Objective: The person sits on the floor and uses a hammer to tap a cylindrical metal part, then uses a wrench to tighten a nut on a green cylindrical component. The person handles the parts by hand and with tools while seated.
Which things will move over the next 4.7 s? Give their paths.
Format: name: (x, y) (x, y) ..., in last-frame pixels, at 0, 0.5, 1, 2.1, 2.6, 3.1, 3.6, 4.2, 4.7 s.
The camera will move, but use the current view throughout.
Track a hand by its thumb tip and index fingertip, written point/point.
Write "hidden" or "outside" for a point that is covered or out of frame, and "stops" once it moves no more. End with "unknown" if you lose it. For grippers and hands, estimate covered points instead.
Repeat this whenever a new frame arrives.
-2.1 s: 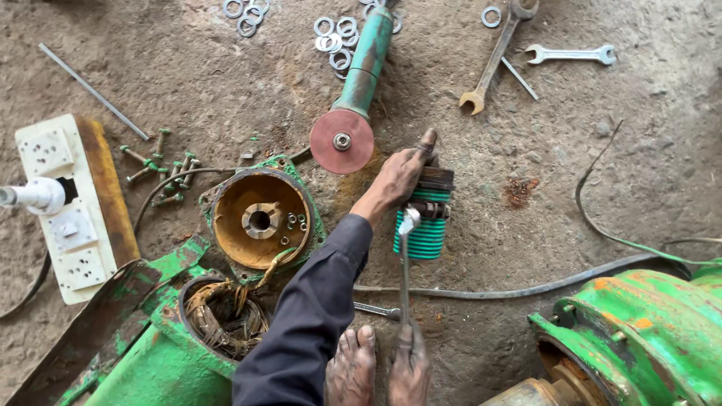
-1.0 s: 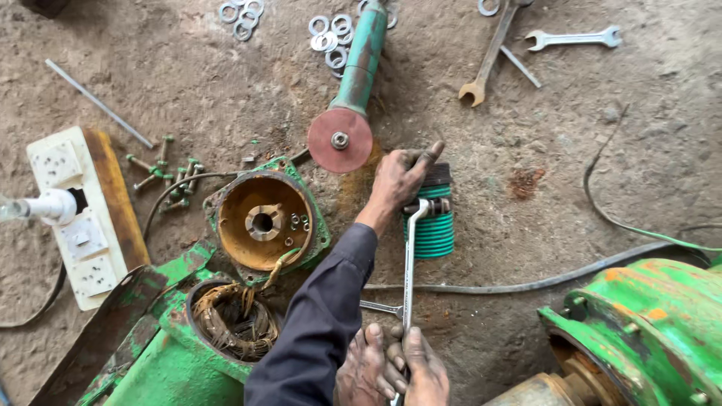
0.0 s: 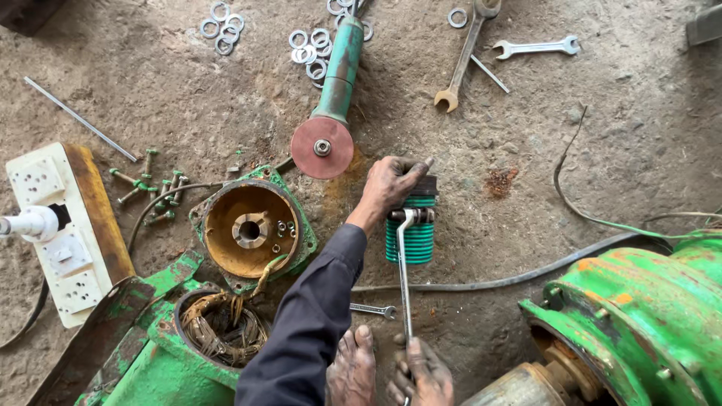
green ribbed hose piece with metal clamp: (412, 221) (425, 227) (423, 228) (419, 229) (388, 217) (393, 212) (401, 209) (408, 212) (411, 203)
long silver ring spanner: (405, 304) (453, 304) (463, 286) (464, 284) (397, 277) (389, 274) (394, 277) (399, 280) (399, 280)
silver open-end wrench: (537, 47) (537, 47) (537, 47) (537, 47) (537, 47) (537, 47) (537, 47) (537, 47) (555, 55)
left hand: (431, 163)/(424, 171) (449, 208)/(421, 190) (439, 189)/(419, 186) (432, 185)/(421, 183) (400, 174)/(394, 173) (407, 160)/(389, 165) (394, 155)/(388, 165) (409, 161)/(398, 165) (410, 158)/(403, 163)
right hand: (419, 339)/(401, 339) (469, 318)/(458, 348) (462, 278)/(452, 296) (465, 283)/(465, 282) (396, 280)/(404, 271) (385, 268)/(379, 277) (395, 273)/(384, 279) (529, 93)/(557, 62) (539, 81)/(559, 56)

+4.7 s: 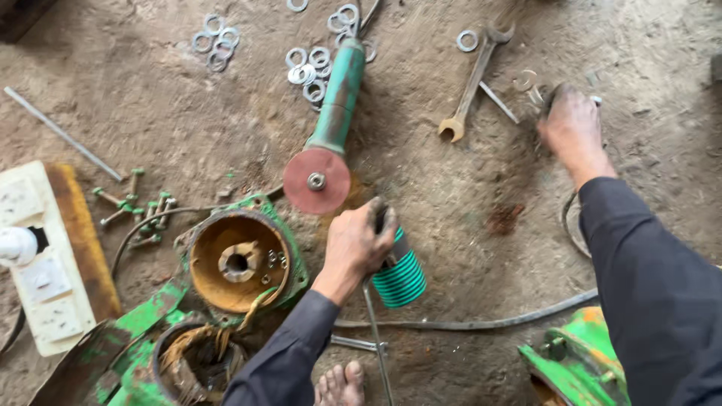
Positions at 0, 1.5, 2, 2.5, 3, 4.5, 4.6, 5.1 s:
green ribbed hose piece with metal clamp: (394, 265) (382, 289) (386, 283) (377, 281) (382, 280) (385, 283) stops
silver open-end wrench: (561, 99) (363, 314) (449, 343) (446, 322) (436, 287) stops
large rusty open-end wrench: (475, 82) (475, 82) (475, 82) (475, 82) (475, 82) (401, 239) (393, 240) (287, 281)
right hand: (540, 118)/(563, 94) (425, 308)/(434, 298) (504, 308)/(494, 296) (468, 309)/(476, 289) (478, 197)/(506, 184) (411, 220)/(414, 206) (404, 223)/(408, 208) (347, 209)/(371, 222)

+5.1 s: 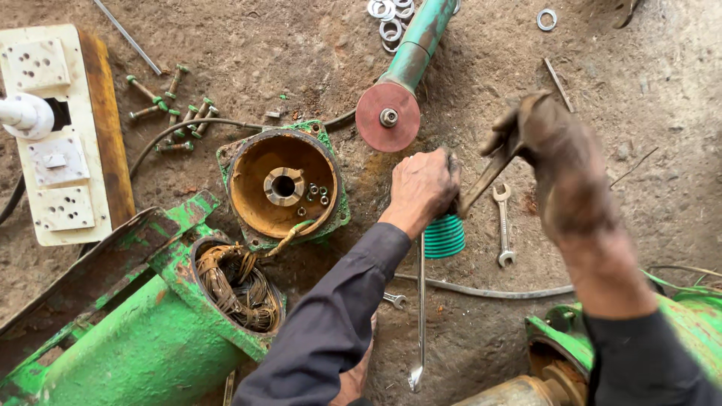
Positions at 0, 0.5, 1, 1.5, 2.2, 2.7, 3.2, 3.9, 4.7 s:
green ribbed hose piece with metal clamp: (442, 223) (441, 223) (440, 223) (449, 230) (454, 235) (465, 239) stops
long silver ring spanner: (422, 299) (422, 299) (422, 299) (416, 302) (425, 300) (433, 177) (403, 301) (427, 283) (399, 320)
large rusty open-end wrench: (502, 161) (517, 182) (501, 178) (522, 235) (541, 225) (552, 219) (518, 234) (570, 242) (550, 249)
left hand: (458, 164)/(443, 165) (455, 155)/(442, 166) (456, 157)/(444, 164) (481, 169)/(467, 174) (469, 187)/(464, 183) (473, 180)/(468, 171) (413, 271)/(407, 256) (435, 268)/(430, 251) (413, 329)/(403, 311)
right hand: (535, 116)/(515, 143) (549, 48)/(572, 113) (507, 67)/(529, 128) (604, 162)/(597, 237) (533, 83)/(510, 125) (647, 165)/(601, 201) (628, 185)/(591, 219) (674, 204)/(625, 234) (630, 208)/(590, 237)

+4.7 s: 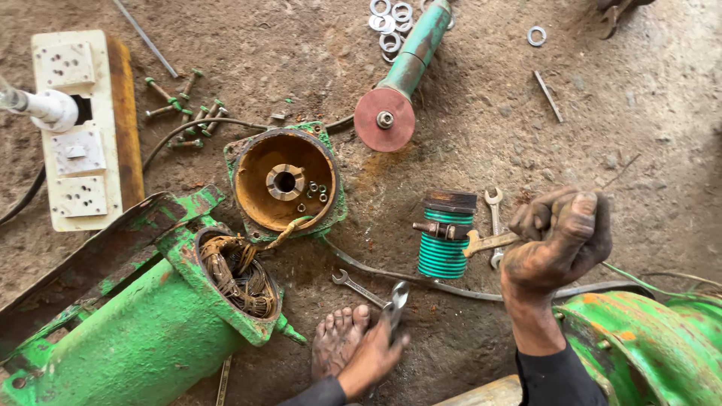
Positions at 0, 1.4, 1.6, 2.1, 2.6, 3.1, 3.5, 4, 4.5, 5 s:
green ribbed hose piece with metal clamp: (446, 235) (438, 232) (435, 232) (427, 234) (433, 235) stops
long silver ring spanner: (389, 321) (368, 271) (379, 277) (375, 282) (384, 283) (382, 273) (384, 275) (378, 269) stops
left hand: (403, 331)/(394, 314) (363, 311)/(357, 299) (370, 311)/(369, 304) (375, 316)/(367, 291) (376, 322)/(365, 295) (370, 310)/(368, 283) (373, 312)/(370, 277) (367, 299)/(369, 267) (371, 303)/(371, 277) (372, 284)/(365, 274)
right hand: (590, 198)/(558, 228) (453, 221)/(466, 200) (455, 220)/(477, 191) (454, 223)/(470, 197) (457, 225)/(475, 199) (463, 225)/(480, 202) (465, 226)/(483, 201) stops

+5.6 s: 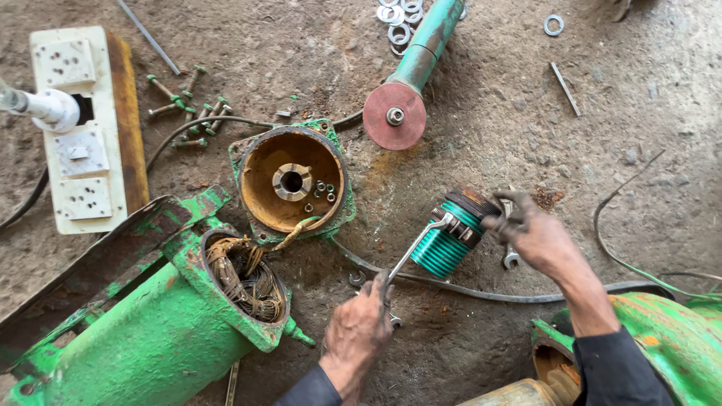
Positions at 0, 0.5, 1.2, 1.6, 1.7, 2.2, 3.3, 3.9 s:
green ribbed hose piece with metal clamp: (453, 233) (468, 242) (489, 260) (498, 253) (499, 243) (431, 208) (425, 211) (464, 182)
long silver ring spanner: (393, 274) (421, 288) (403, 231) (409, 177) (420, 176) stops
large rusty open-end wrench: hidden (596, 295) (575, 201) (537, 200) stops
left hand: (386, 293)/(383, 269) (415, 307)/(414, 279) (397, 255)/(395, 248) (419, 228)/(420, 210) (423, 246)/(423, 223) (423, 260)/(400, 170) (434, 236)/(396, 199) (463, 179)/(436, 149)
right hand: (495, 220)/(502, 200) outside/(693, 339) (552, 194)/(561, 197) (506, 225)/(518, 209) (504, 219)/(511, 205) (439, 250)/(418, 212) (473, 192)/(477, 191) (475, 220)/(490, 189)

